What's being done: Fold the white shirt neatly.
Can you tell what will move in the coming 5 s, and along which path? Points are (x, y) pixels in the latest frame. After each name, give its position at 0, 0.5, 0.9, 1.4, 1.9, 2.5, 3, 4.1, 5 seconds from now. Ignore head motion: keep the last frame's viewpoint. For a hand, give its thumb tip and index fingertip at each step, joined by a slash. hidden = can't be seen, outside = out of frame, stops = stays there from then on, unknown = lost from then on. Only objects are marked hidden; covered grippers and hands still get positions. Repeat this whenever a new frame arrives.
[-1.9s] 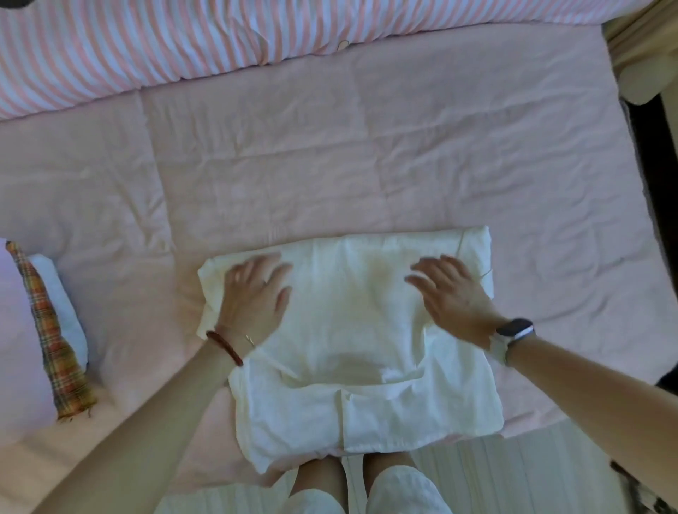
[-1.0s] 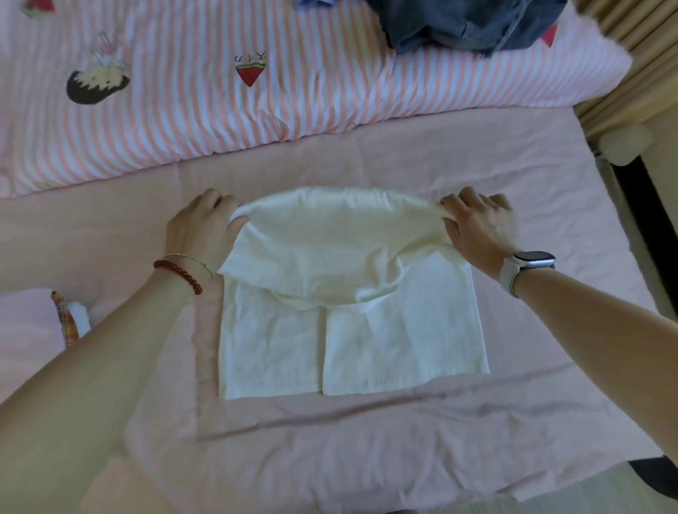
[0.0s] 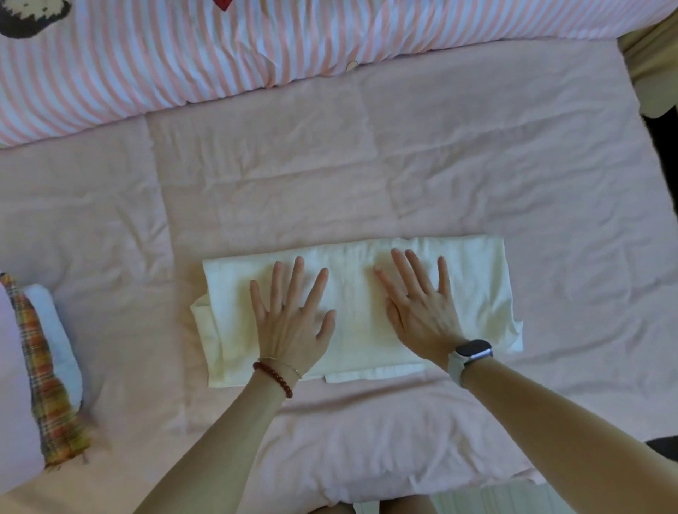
white shirt: (358, 311) (360, 310) (356, 310) (349, 315) (284, 324) (283, 323) (294, 320) (303, 315) (243, 400)
left hand: (326, 310)/(319, 272) (295, 316)/(276, 286) (352, 340)/(339, 305) (321, 328)/(308, 304) (210, 335)/(219, 349) (216, 336)/(204, 321) (268, 317)/(260, 286) (236, 302)/(210, 286) (105, 435)/(103, 412)
right hand: (391, 294)/(382, 264) (481, 282)/(488, 257) (486, 281)/(486, 302) (450, 287)/(456, 264) (266, 326)/(250, 298) (306, 331)/(304, 302) (303, 297)/(298, 271) (331, 241)/(340, 233) (279, 378)/(276, 340)

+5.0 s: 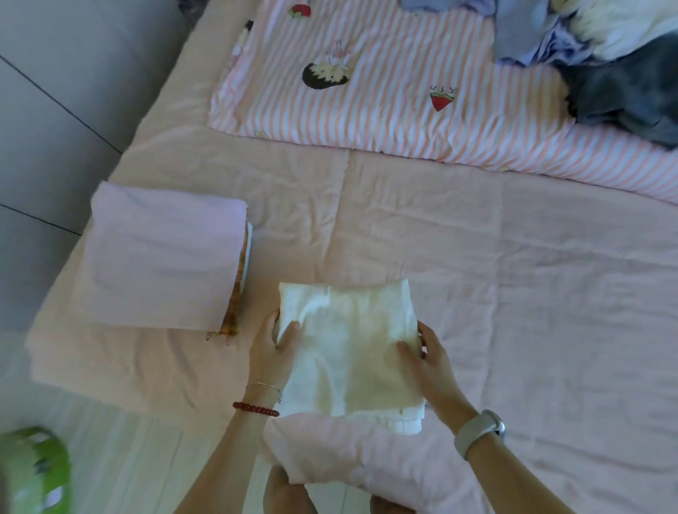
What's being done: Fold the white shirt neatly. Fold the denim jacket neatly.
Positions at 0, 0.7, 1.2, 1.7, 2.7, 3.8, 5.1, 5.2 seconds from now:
white shirt: (350, 353) (154, 254) (157, 261) (171, 261) stops
left hand: (299, 319)/(298, 308) (95, 235)/(76, 207) (146, 263)/(149, 237) (126, 238)/(135, 221) outside outside outside outside
right hand: (400, 341)/(403, 319) (210, 262)/(226, 236) (180, 266)/(191, 237) (184, 247)/(198, 228) outside outside outside outside

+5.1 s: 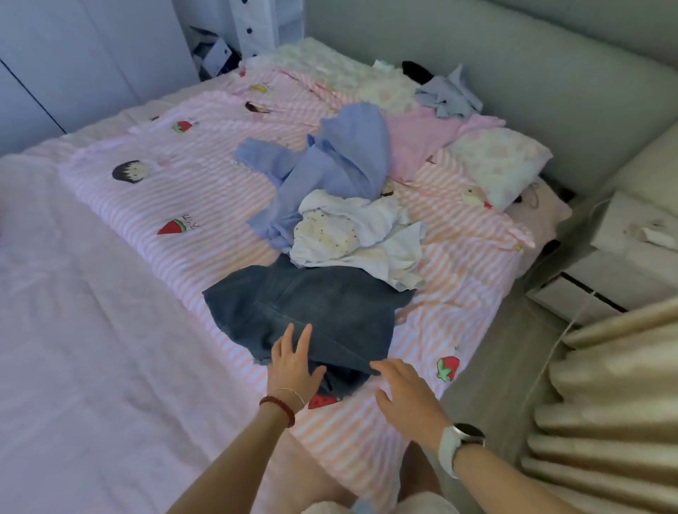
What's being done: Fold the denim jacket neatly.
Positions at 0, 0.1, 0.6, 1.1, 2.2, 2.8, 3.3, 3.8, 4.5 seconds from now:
blue denim jacket: (309, 316) (309, 316) (326, 298) (327, 183) (324, 226) (352, 199) (287, 263) (292, 295) (286, 281)
left hand: (323, 361)/(307, 320) (329, 350)/(317, 309) (324, 238)/(323, 243) outside outside (224, 73)/(193, 156) (146, 145)/(138, 148) (268, 336)/(235, 325) (267, 271)/(266, 267)
right hand: (374, 378)/(369, 351) (373, 355)/(366, 329) (351, 276)/(339, 240) outside/(351, 11) (331, 74)/(352, 72) outside (274, 102)/(272, 91) (322, 295)/(320, 261) (282, 213)/(276, 206)

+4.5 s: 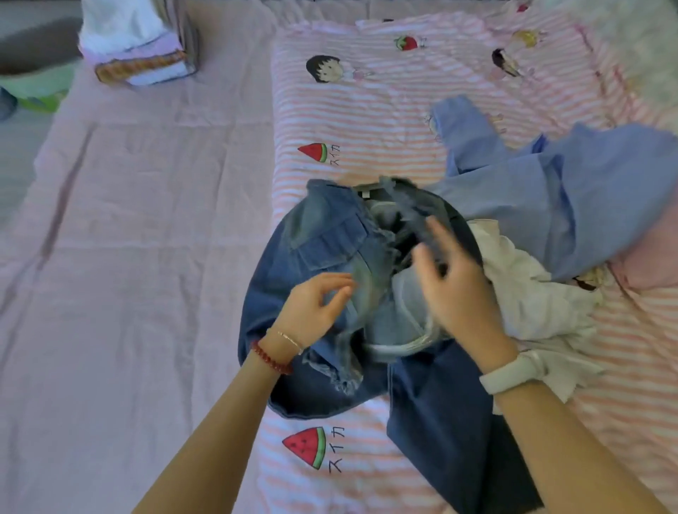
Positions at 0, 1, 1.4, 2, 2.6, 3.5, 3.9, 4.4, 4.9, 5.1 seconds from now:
blue denim jacket: (366, 302) (334, 287) (345, 291) (341, 292) (349, 297) (365, 309) (354, 319) (349, 314) (336, 307) (340, 304)
left hand: (347, 287)/(352, 278) (183, 268)/(172, 251) (255, 342)/(239, 344) (217, 315)/(212, 319) (290, 369)/(270, 341) (321, 343)/(311, 358) (361, 349)/(364, 359) (354, 357)/(358, 359) (306, 299)/(293, 291) (329, 323)/(306, 297)
right hand: (416, 242)/(418, 222) (278, 311)/(284, 299) (368, 362)/(381, 349) (474, 321)/(483, 320) (451, 365)/(494, 348) (552, 327)/(544, 307) (432, 397)/(428, 370) (369, 279)/(356, 267) (358, 196)/(354, 173) (375, 236)/(367, 216)

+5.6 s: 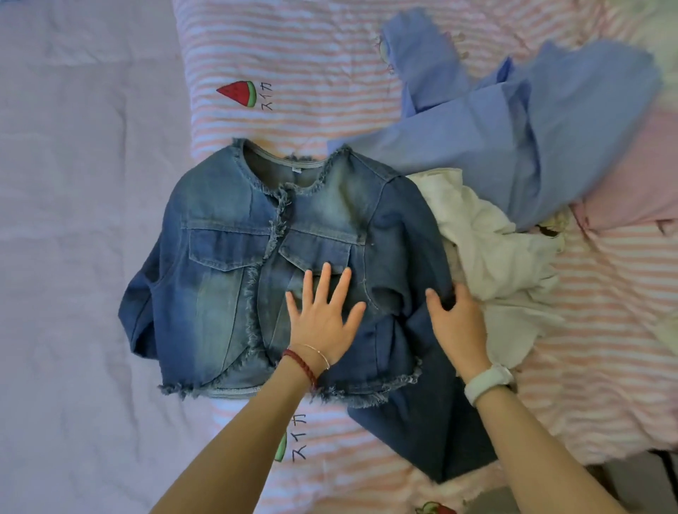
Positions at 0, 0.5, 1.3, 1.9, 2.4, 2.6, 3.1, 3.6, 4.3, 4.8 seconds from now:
blue denim jacket: (295, 278) (326, 281) (319, 277) (314, 279) (314, 285) (312, 293) (315, 291) (326, 285) (317, 275) (310, 280)
left hand: (362, 301)/(349, 266) (364, 307)/(346, 265) (349, 338)/(349, 290) (347, 303)/(347, 266) (364, 289)/(376, 280) (382, 247)/(381, 246) (386, 216)/(398, 195) (418, 161)/(413, 139) (261, 330)/(263, 320) (400, 373)/(391, 337)
right hand: (428, 289)/(438, 286) (549, 248)/(551, 239) (394, 384)/(395, 375) (417, 425)/(415, 407) (408, 400)/(406, 397) (416, 425)/(408, 428) (401, 383)/(416, 369) (422, 387)/(432, 374) (301, 372)/(308, 334) (491, 369)/(507, 361)

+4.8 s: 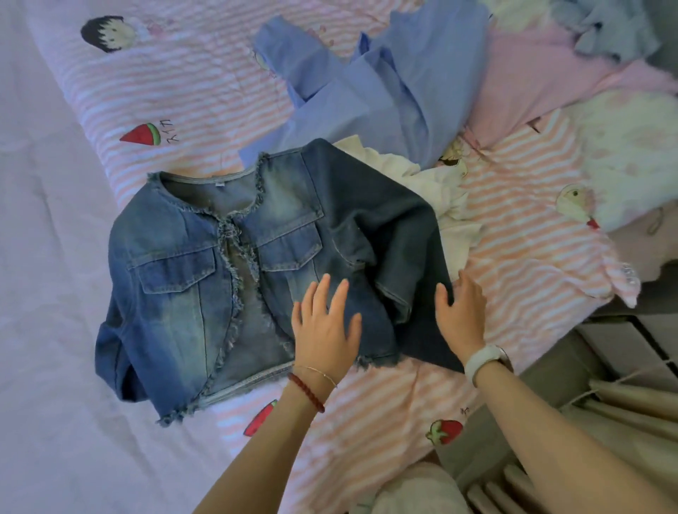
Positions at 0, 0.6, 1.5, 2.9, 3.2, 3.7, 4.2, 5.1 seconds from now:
blue denim jacket: (265, 276) (310, 264) (356, 209) (243, 277) (251, 274) (234, 277) (241, 276) (248, 274)
left hand: (356, 313)/(343, 290) (415, 279)/(396, 257) (490, 184)/(486, 155) (176, 265)/(173, 276) (209, 250)/(189, 260) (92, 292)/(80, 295) (260, 260)/(244, 232) (258, 263)/(242, 234)
right hand: (437, 286)/(450, 276) (478, 278)/(473, 280) (571, 220)/(563, 221) (303, 271)/(301, 250) (356, 255)/(361, 222) (305, 252)/(308, 225) (367, 240)/(371, 218) (349, 280)/(334, 247)

